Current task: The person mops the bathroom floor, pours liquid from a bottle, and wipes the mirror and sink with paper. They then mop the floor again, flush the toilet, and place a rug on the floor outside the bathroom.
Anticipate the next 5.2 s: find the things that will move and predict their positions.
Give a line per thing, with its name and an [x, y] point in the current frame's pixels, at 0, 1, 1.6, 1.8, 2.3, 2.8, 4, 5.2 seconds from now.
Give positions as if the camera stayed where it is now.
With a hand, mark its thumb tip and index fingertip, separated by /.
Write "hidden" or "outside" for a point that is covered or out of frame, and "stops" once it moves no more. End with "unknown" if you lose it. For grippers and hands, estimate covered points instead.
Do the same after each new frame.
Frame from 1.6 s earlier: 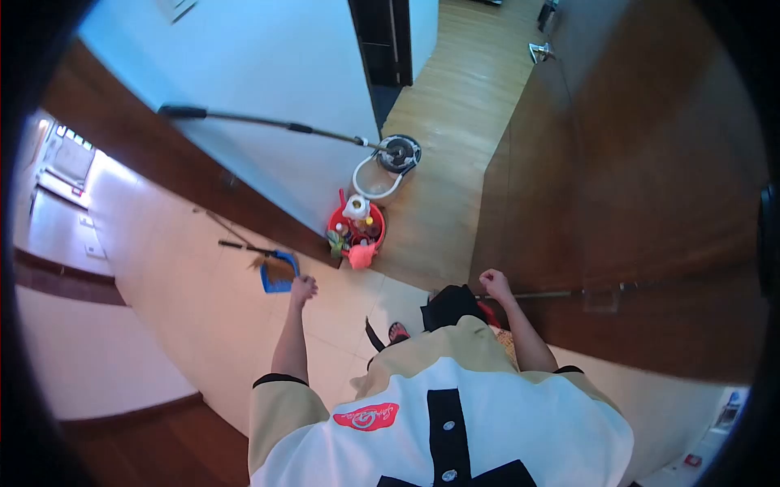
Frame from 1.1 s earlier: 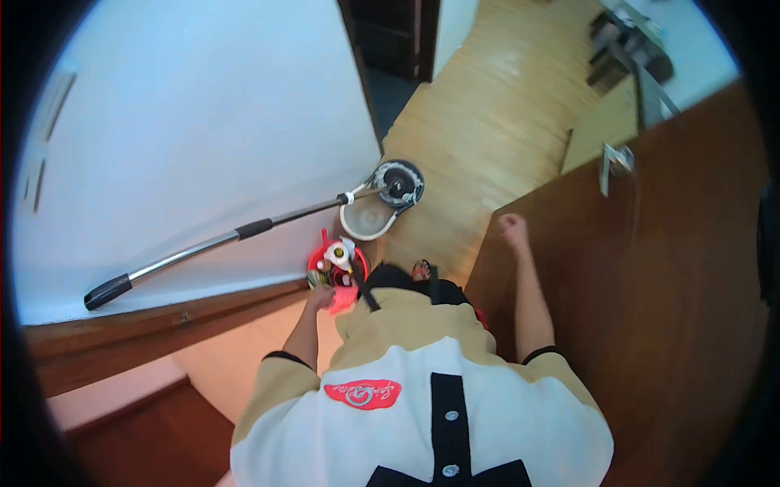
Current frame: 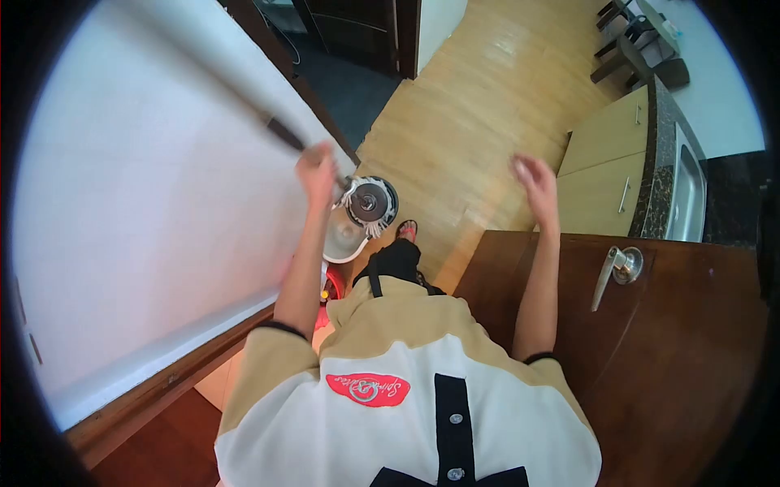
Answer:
spin mop with metal handle: [288, 135] outside outside outside outside [246, 6] [194, 18] [196, 60]
left hand: [326, 143]/[331, 152] [405, 42]/[400, 37] [395, 5]/[390, 4] [361, 13]/[357, 11] [341, 12]/[338, 14] [268, 36]/[263, 40] [239, 44]/[235, 46] [228, 91]/[227, 98]
right hand: [518, 166]/[516, 159] outside outside outside outside outside outside [209, 27]/[212, 28]

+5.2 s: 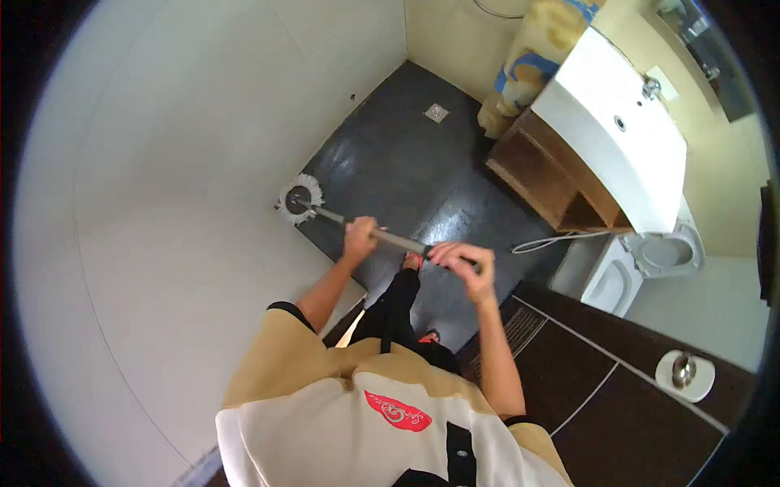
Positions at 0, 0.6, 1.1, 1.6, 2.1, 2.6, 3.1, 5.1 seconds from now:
spin mop with metal handle: [370, 231] [430, 332] [464, 241] [422, 185] [457, 166] [397, 161] [384, 318] outside
left hand: [384, 231]/[373, 230] [441, 320]/[431, 314] [462, 253]/[465, 248] [427, 194]/[420, 194] [462, 179]/[456, 175] [404, 170]/[397, 169] [388, 288]/[383, 288] [301, 455]/[280, 448]
right hand: [450, 261]/[447, 267] [522, 444]/[518, 441] [559, 358]/[545, 368] [543, 200]/[535, 229] [554, 230]/[540, 247] [488, 183]/[479, 203] [468, 374]/[462, 385] unknown

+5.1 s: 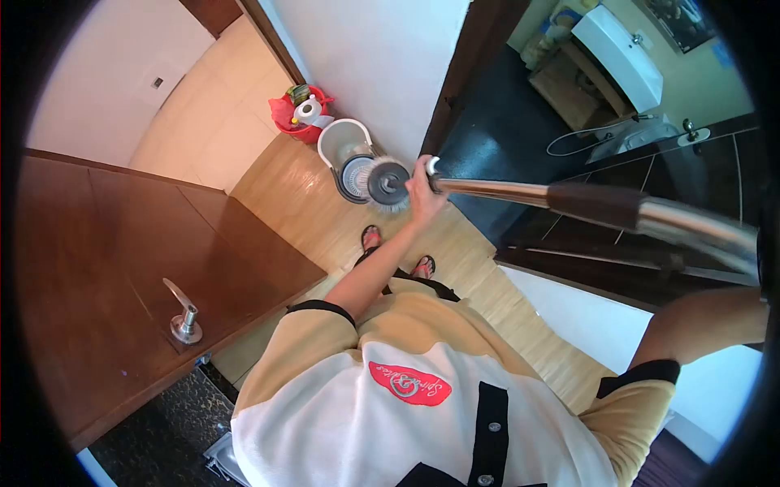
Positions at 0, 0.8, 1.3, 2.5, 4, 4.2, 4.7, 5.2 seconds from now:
spin mop with metal handle: [585, 203] [402, 137] [341, 148] [294, 94] [338, 131] [332, 98] [292, 98] [327, 112]
left hand: [449, 184]/[433, 159] [420, 162]/[407, 126] [361, 146]/[352, 140] [310, 108]/[311, 93] [356, 136]/[356, 121] [349, 110]/[353, 88] [344, 92]/[343, 70] [352, 112]/[349, 91]

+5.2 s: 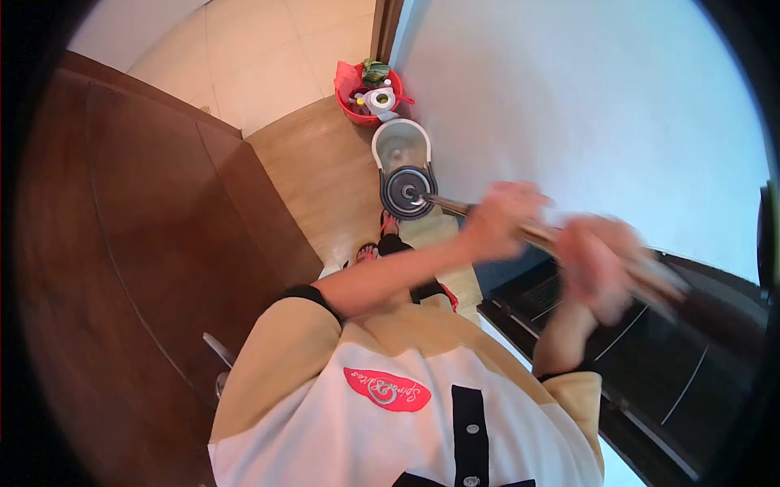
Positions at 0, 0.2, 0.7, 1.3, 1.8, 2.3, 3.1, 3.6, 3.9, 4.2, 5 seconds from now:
spin mop with metal handle: [481, 214] [450, 218] [524, 235] [482, 30] outside stops
bottle of purple liquid with yellow cap: [358, 103] [358, 103] [358, 103] [358, 103] [358, 103] [355, 97] [365, 192] [475, 378] [512, 320] [536, 288] [598, 247]
left hand: [509, 238]/[519, 217] [447, 233]/[437, 199] [457, 206]/[448, 187] [392, 161]/[380, 143] [247, 217]/[245, 219] [237, 225]/[236, 225] [368, 216]/[380, 177] [467, 387]/[484, 363] [505, 294]/[496, 277] [500, 264]/[494, 254] [716, 319]/[711, 323]
right hand: [541, 227]/[541, 237] [469, 224]/[474, 232] [699, 301]/[686, 311] outside [348, 40]/[345, 33] [353, 104]/[353, 102] [369, 210]/[378, 185] [439, 381]/[476, 376] [505, 322]/[506, 319] [533, 288]/[530, 293] [595, 249]/[595, 251]

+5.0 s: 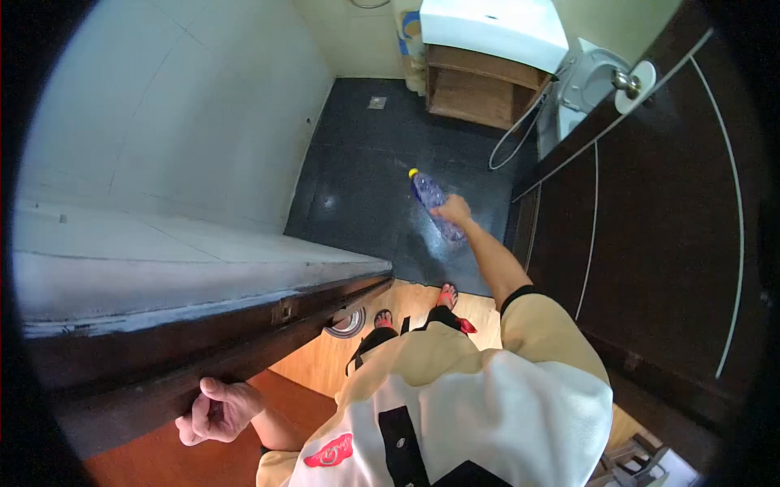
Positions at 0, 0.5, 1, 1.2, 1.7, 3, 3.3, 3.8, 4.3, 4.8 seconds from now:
bottle of purple liquid with yellow cap: [436, 205] [409, 169] [442, 206] [465, 216] [500, 261] [513, 197] [521, 169] [528, 211] [507, 250] [470, 286]
dark brown door with silver lines: [640, 219] [640, 219] [640, 219] [640, 219] [640, 219] [633, 221] [638, 224] [637, 224] [636, 237] [637, 246]
left hand: [205, 385]/[205, 398] [203, 385]/[205, 395] [202, 380]/[202, 394] [200, 380]/[202, 392] [199, 378]/[202, 391] [598, 219]/[603, 209] [611, 236]/[624, 222] [605, 257]/[625, 225] [598, 267]/[598, 247] [429, 288]/[425, 281]
right hand: [433, 213]/[446, 205] [407, 173]/[421, 165] [441, 211]/[453, 203] [464, 226]/[475, 216] [497, 266]/[510, 261] [508, 197]/[510, 207] [519, 163]/[521, 175] [526, 206]/[523, 217] [508, 247]/[503, 254] [466, 280]/[468, 286]

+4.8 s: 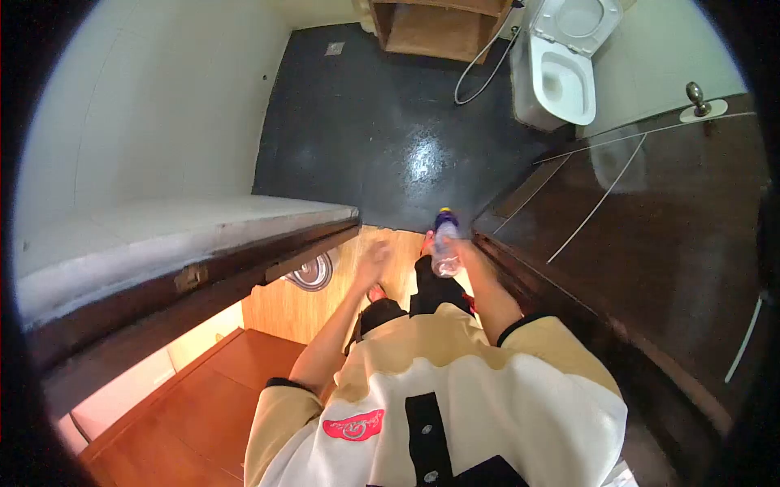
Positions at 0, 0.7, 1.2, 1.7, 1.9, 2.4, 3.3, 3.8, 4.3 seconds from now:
bottle of purple liquid with yellow cap: [446, 242] [393, 247] [365, 228] [363, 165] [362, 160] [359, 264] [180, 320] [193, 284] [208, 274]
left hand: [389, 254]/[385, 245] [332, 377]/[338, 379] [342, 403]/[347, 408] [313, 381]/[319, 386] [293, 363]/[300, 365] [274, 357]/[280, 359] [179, 321]/[172, 316] [213, 285]/[209, 281] [228, 275]/[225, 270]
right hand: [441, 236]/[444, 242] [391, 250]/[411, 236] [354, 239]/[381, 218] [359, 167]/[376, 156] [358, 161]/[374, 160] [373, 265]/[386, 258] [207, 315]/[196, 301] [231, 296]/[230, 287] [228, 272]/[225, 263]

